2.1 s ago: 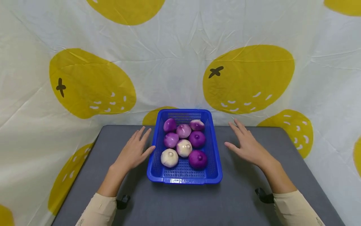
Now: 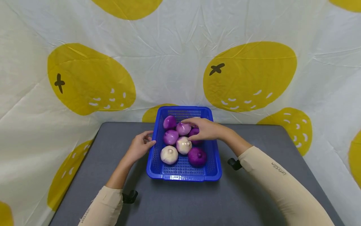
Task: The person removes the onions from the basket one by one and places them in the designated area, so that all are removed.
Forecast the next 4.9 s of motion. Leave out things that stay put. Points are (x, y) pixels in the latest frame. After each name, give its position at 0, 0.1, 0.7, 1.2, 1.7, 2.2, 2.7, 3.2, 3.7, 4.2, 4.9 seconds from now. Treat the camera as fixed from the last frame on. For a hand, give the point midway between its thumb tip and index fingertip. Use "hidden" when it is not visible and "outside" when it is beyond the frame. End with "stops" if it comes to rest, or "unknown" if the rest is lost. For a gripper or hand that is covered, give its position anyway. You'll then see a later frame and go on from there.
white onion: (169, 155) (169, 155) (169, 155) (168, 156) (169, 158) (169, 157) (175, 142) (192, 128) (215, 122) (227, 125) (225, 129)
right hand: (188, 132) (185, 134) (173, 148) (170, 154) (171, 157) (170, 158) (176, 142) (193, 127) (217, 121) (231, 124) (230, 127)

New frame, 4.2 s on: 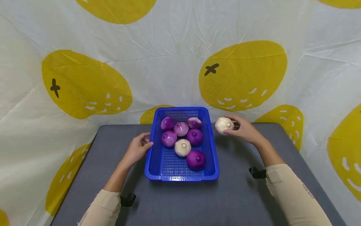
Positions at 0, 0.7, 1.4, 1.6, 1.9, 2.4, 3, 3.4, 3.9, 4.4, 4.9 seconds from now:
right hand: (228, 124) (227, 127) (223, 127) (224, 127) (224, 127) (227, 122) (215, 116) (200, 114) (188, 134) (193, 152) (198, 159)

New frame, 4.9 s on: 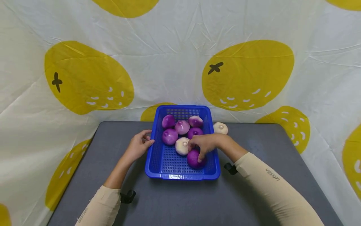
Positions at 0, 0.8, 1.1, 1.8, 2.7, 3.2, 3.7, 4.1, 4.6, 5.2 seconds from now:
dark purple onion: (196, 159) (197, 162) (194, 153) (203, 131) (237, 120) (240, 128) (238, 129) stops
right hand: (198, 157) (196, 161) (194, 153) (204, 129) (243, 116) (245, 123) (242, 125) (242, 125) (243, 124) (242, 116)

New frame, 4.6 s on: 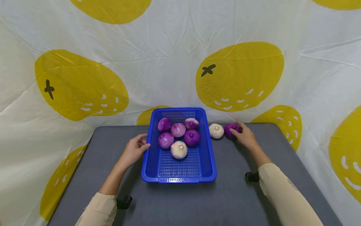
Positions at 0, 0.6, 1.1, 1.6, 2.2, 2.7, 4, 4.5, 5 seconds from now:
white onion with purple tinge: (179, 150) (179, 150) (179, 150) (179, 150) (179, 150) (179, 149) (183, 146) (205, 132) (235, 125)
right hand: (238, 125) (236, 117) (213, 116) (191, 126) (180, 142) (181, 148) (185, 146) (208, 131) (241, 123)

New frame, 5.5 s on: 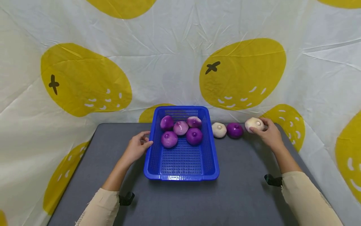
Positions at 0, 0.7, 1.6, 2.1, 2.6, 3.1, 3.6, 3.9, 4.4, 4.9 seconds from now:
right hand: (260, 123) (259, 126) (259, 128) (262, 127) (259, 113) (235, 102) (198, 105) (180, 112) (169, 129) (168, 136)

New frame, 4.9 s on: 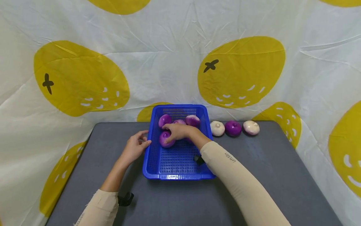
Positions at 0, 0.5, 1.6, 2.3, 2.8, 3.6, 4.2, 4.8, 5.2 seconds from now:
light purple onion: (167, 139) (165, 143) (166, 139) (200, 114) (249, 110) (271, 124) (269, 129) stops
right hand: (167, 136) (170, 142) (167, 138) (205, 112) (256, 107) (281, 123) (280, 129) stops

